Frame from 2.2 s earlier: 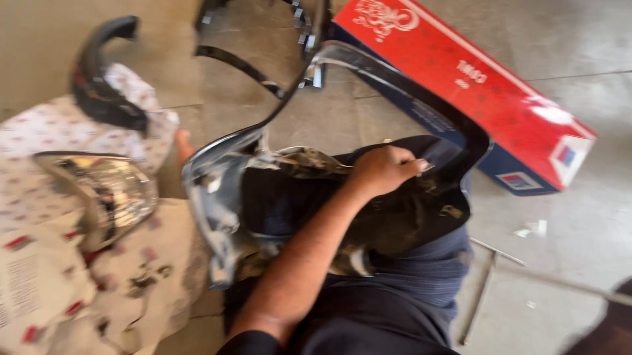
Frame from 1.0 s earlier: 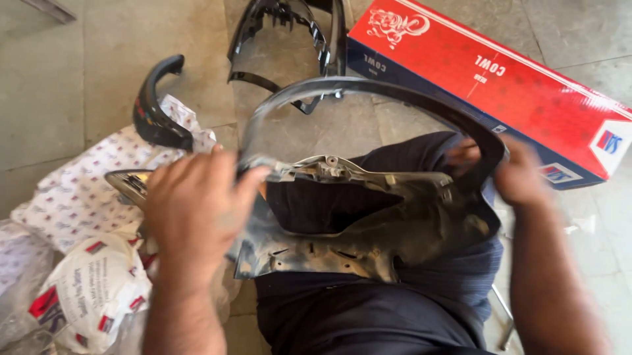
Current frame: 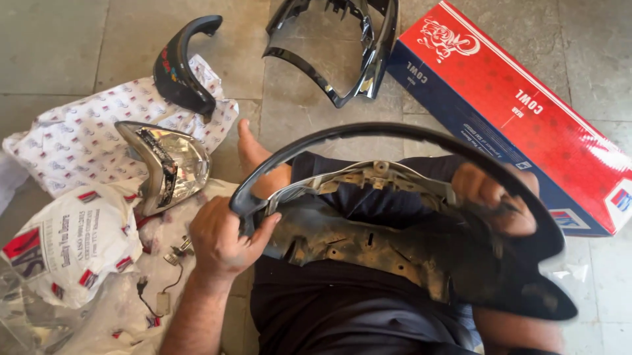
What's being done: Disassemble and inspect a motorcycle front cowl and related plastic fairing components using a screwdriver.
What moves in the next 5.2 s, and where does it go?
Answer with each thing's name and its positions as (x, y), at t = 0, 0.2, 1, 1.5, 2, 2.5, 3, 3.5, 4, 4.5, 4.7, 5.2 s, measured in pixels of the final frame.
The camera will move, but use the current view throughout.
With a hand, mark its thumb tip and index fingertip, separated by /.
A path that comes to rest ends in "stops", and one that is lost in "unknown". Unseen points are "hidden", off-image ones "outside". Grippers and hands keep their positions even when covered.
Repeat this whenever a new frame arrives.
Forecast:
black motorcycle front cowl: (395, 222) (392, 217) (407, 216) (414, 210) (426, 206) (425, 201) (430, 195) (428, 197) (424, 194) (423, 192) (430, 192) (431, 185)
left hand: (278, 213)/(251, 206) (275, 213)/(239, 214) (412, 205)/(376, 179) (412, 203)/(379, 174) (418, 204)/(385, 175) (417, 201)/(382, 173) (418, 200)/(382, 170) (417, 200)/(380, 171) (413, 198)/(374, 170) (416, 201)/(377, 169) (417, 199)/(378, 165) (302, 161)/(248, 129)
right hand: (503, 209)/(493, 210) (502, 230)/(468, 206) (508, 192)/(498, 204) (524, 153)/(506, 172) (473, 198)/(460, 188) (472, 173)/(462, 180) (484, 165)/(469, 170) (473, 158)/(464, 164) (475, 161)/(461, 159) (494, 154)/(467, 170) (504, 135)/(471, 165) (487, 152)/(453, 176)

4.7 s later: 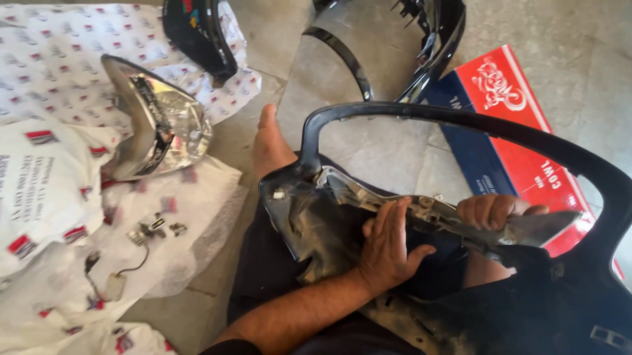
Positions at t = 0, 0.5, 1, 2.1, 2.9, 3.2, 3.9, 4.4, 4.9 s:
black motorcycle front cowl: (444, 242) (452, 237) (459, 239) (483, 252) (465, 250) (459, 249) (449, 238) (440, 232) (438, 232)
left hand: (433, 249)/(404, 200) (329, 179)/(282, 125) (328, 160)/(313, 110) (316, 239)/(303, 204) (340, 238)/(344, 205) (347, 243)/(343, 216) (342, 226)/(336, 199) (333, 222)/(320, 192) (333, 210)/(326, 187)
right hand: (548, 210)/(499, 228) (532, 227)/(481, 238) (517, 227)/(482, 233) (381, 298)/(360, 273) (339, 208)/(329, 205) (330, 205)/(322, 206) (314, 185)/(313, 187) (315, 182)/(309, 186) (312, 178)/(308, 183)

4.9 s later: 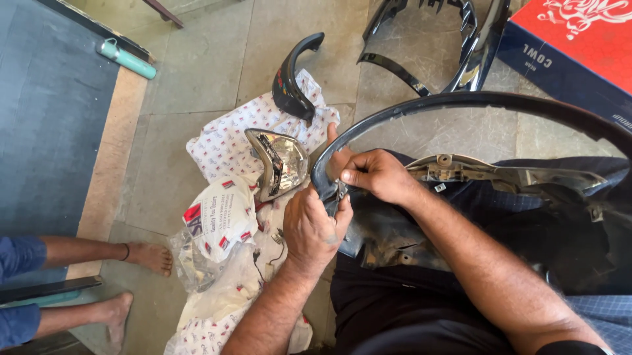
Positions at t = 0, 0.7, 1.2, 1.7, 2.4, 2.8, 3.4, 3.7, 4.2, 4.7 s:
black motorcycle front cowl: (479, 195) (478, 195) (477, 193) (471, 193) (457, 191) (478, 192) (471, 209) (468, 182) (438, 206) (438, 219)
left hand: (345, 194)/(317, 177) (343, 187)/(315, 172) (341, 187)/(310, 170) (339, 184)/(308, 169) (333, 178)/(304, 169) (340, 195)/(308, 181) (326, 156)/(340, 151) (415, 144)/(421, 127) (437, 153)/(437, 176) (437, 161)/(430, 168)
right hand: (341, 177)/(346, 182) (337, 166)/(341, 172) (339, 167)/(343, 175) (333, 166)/(340, 172) (328, 160)/(337, 169) (354, 149)/(352, 150) (440, 233)/(448, 218) (476, 170)/(483, 160) (449, 168)/(446, 177) (468, 176)/(461, 168)

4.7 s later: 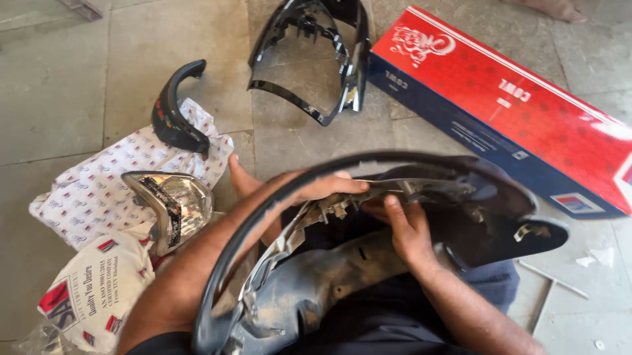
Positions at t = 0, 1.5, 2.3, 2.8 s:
black motorcycle front cowl: (375, 242) (366, 233) (396, 245) (392, 234)
left hand: (364, 188)/(357, 195) (354, 196)/(353, 202) (330, 193)/(388, 210) (314, 177)/(368, 200)
right hand: (393, 199)/(385, 192) (354, 216)/(354, 200) (362, 225)/(365, 211) (352, 229)/(361, 202)

